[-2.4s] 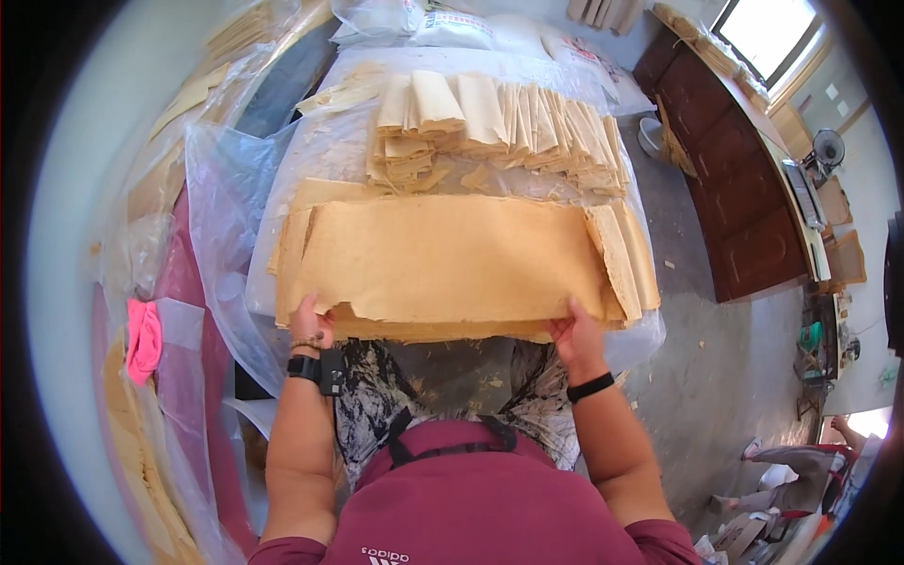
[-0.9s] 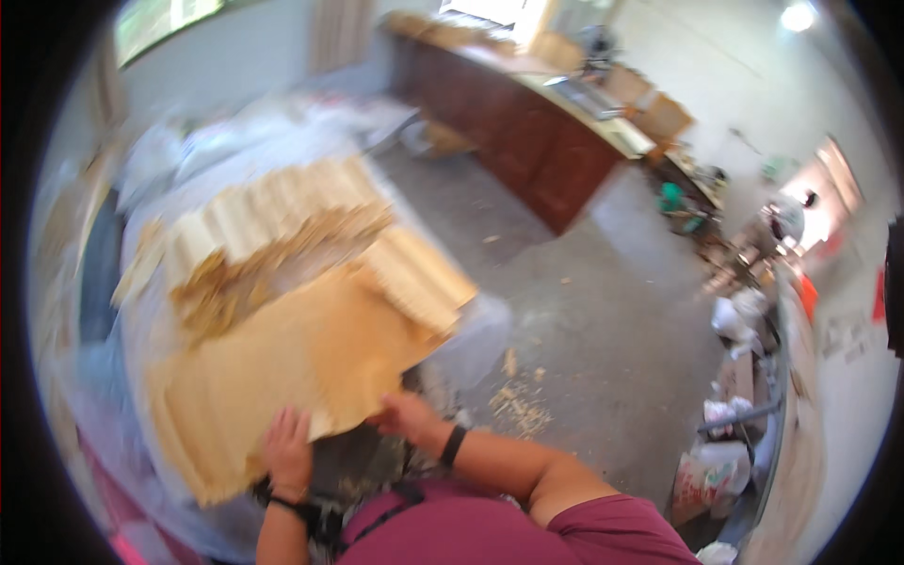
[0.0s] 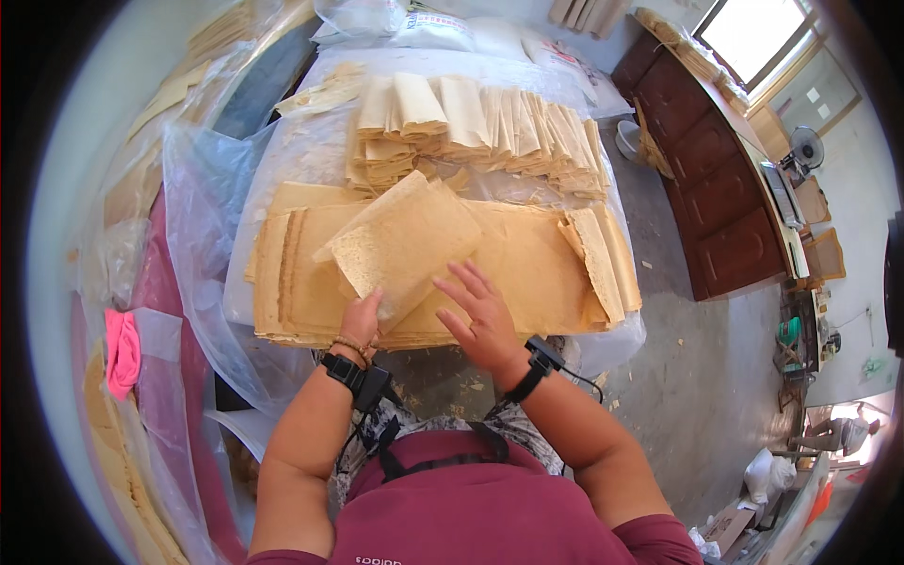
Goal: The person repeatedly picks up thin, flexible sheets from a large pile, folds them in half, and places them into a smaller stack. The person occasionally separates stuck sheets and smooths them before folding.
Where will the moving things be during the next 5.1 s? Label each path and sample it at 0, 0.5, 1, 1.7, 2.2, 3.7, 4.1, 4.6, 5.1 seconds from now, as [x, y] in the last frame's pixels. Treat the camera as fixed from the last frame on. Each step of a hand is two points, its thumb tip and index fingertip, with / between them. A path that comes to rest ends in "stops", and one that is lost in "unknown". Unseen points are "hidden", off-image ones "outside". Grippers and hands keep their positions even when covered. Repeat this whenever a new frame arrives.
thin pale yellow sheet: [405, 243] [395, 256] [401, 246] [396, 249] [405, 276] [407, 291] [403, 293] [391, 259] [331, 134]
left hand: [377, 289]/[384, 288] [370, 303]/[362, 297] [409, 325]/[413, 297] [405, 326]/[411, 300] [386, 334]/[392, 325] [345, 290]/[340, 295] [351, 295]/[339, 305] [340, 267]/[339, 260] [288, 178]/[277, 166]
right hand: [443, 314]/[439, 283] [424, 310]/[422, 277] [457, 220]/[460, 202] [427, 208]/[427, 201] [456, 263]/[470, 258] [452, 277]/[462, 273] [400, 319]/[395, 281] [459, 312]/[460, 275] [588, 331]/[598, 310]

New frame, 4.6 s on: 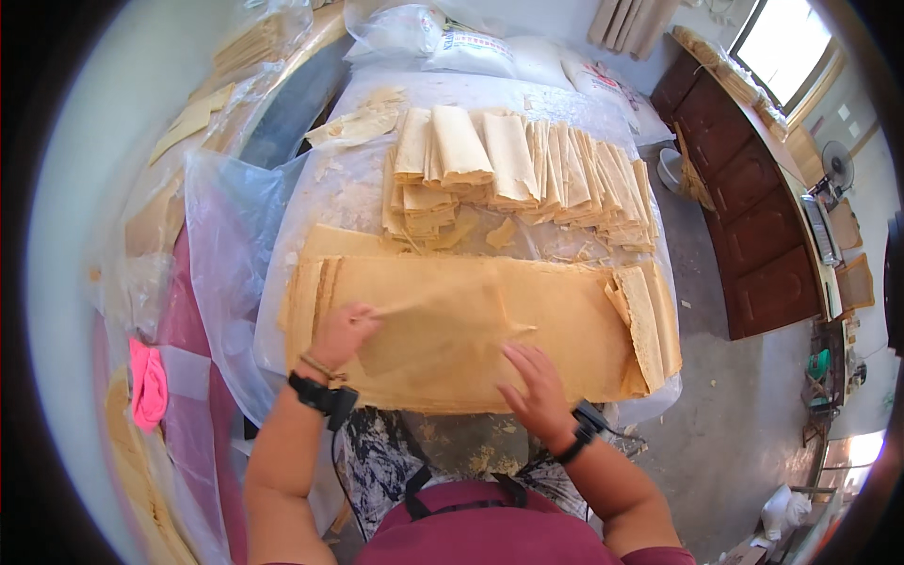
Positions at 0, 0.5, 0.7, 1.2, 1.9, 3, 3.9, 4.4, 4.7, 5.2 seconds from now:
thin pale yellow sheet: [431, 318] [361, 175] stops
thin pale yellow sheet: [530, 304] [530, 304] [530, 304] [530, 304] [530, 304] [530, 304] [553, 348] [537, 353] [522, 347] [537, 341]
left hand: [377, 327]/[376, 317] [320, 218]/[308, 204] [406, 376]/[413, 337] [376, 394]/[407, 356] [394, 409]/[409, 357] [586, 395]/[610, 366] [602, 303]/[613, 283] [574, 315]/[581, 311] [542, 284]/[550, 269] [538, 363]/[553, 346]
right hand: [501, 384]/[505, 348] [629, 401]/[641, 382] [643, 375]/[653, 363] [685, 348]/[679, 355] [629, 332]/[641, 312] [634, 343]/[638, 344] [629, 340]/[626, 338] [628, 332]/[622, 327] [621, 338]/[628, 327] [625, 381]/[616, 386]

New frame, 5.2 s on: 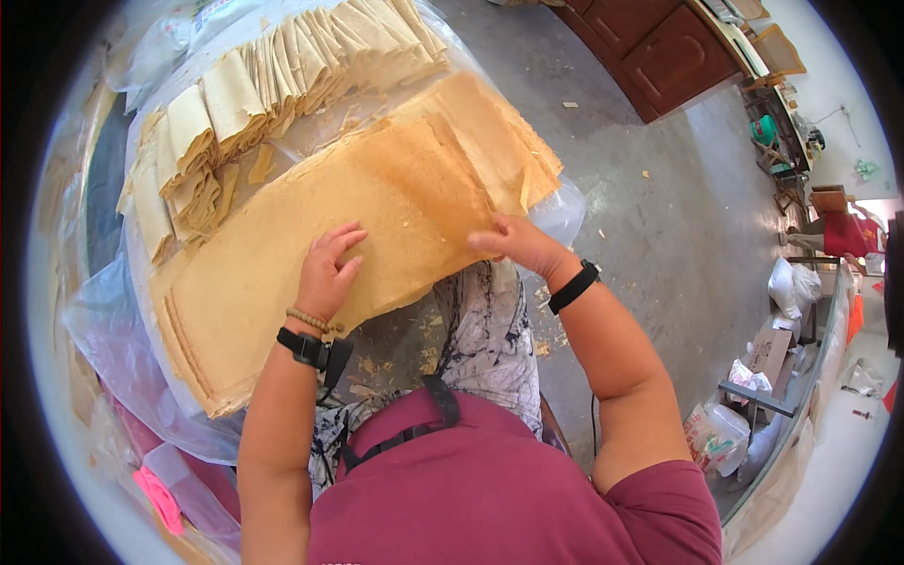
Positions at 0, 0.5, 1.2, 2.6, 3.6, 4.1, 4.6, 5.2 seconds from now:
thin pale yellow sheet: [332, 247] [312, 244] [292, 200] [267, 270] [267, 276] [273, 277] [225, 265] [245, 288]
left hand: [358, 264]/[362, 237] [387, 271]/[378, 229] [298, 216]/[300, 237] [213, 374]/[213, 354] [311, 342]/[279, 311] [246, 314]/[255, 313] [162, 312]/[173, 302] [188, 347]/[194, 331]
right hand: [470, 229]/[473, 236] [459, 195]/[437, 200] [387, 271]/[385, 247] [327, 230]/[317, 195] [300, 290]/[315, 293] [319, 319]/[296, 294] [307, 304]/[298, 284] [252, 248]/[255, 238]

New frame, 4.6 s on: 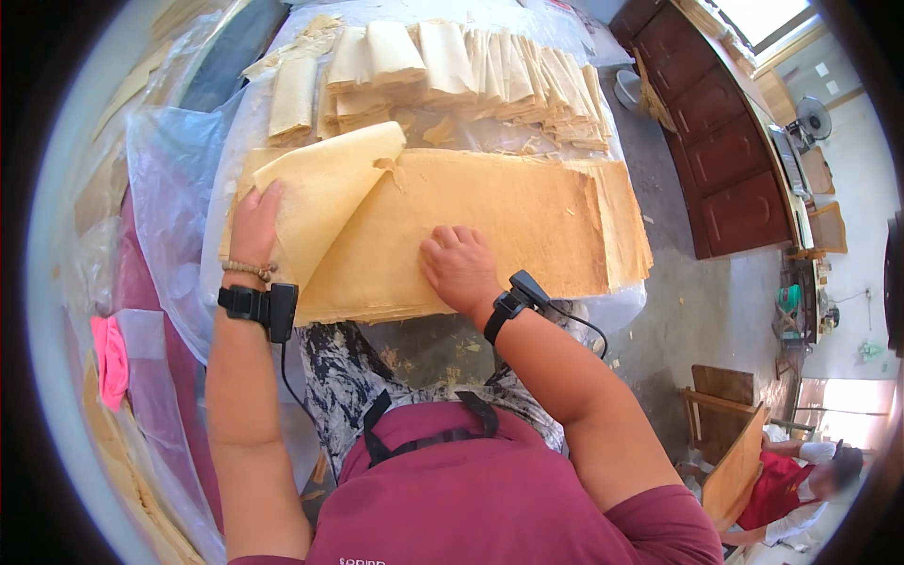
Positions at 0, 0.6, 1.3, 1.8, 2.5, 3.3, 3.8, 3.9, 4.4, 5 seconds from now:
thin pale yellow sheet: [322, 191] [324, 209] [206, 196] [148, 258] [426, 242] [477, 231] [482, 249] [477, 238] [473, 229] [472, 217]
left hand: [277, 181]/[288, 181] [289, 230]/[299, 221] [160, 234]/[160, 221] [67, 302]/[76, 291] [477, 312]/[480, 292] [425, 300]/[422, 311] [382, 298]/[399, 278] [395, 291]/[405, 272] [414, 252]/[400, 254] [447, 277]/[460, 240]
right hand: [426, 266]/[427, 245] [390, 190]/[395, 184] [426, 221]/[424, 198] [426, 257]/[420, 227] [503, 271]/[483, 269] [458, 319]/[452, 286] [519, 297]/[511, 288] [523, 276]/[515, 271] [538, 229]/[546, 224] [516, 272]/[504, 242]

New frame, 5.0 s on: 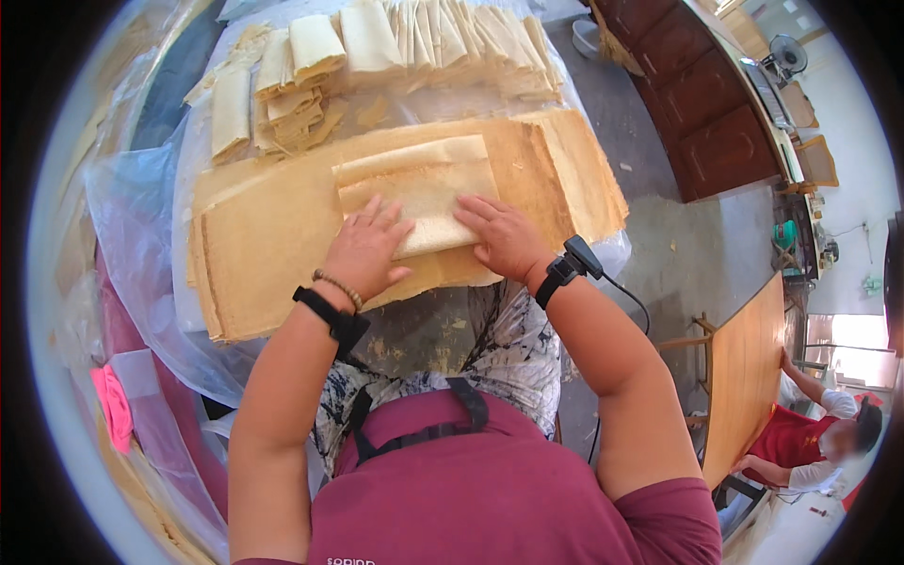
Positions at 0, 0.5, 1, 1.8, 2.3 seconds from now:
thin pale yellow sheet: [417, 195] [415, 232] [407, 231] [227, 103] [229, 111]
left hand: [403, 262]/[409, 221] [347, 240]/[342, 250] [348, 240]/[341, 247] [212, 130]/[213, 132] [248, 306]/[243, 291]
right hand: [475, 244]/[457, 215] [474, 199]/[479, 200] [414, 253]/[409, 212] [480, 285]/[473, 253] [463, 280]/[460, 245]

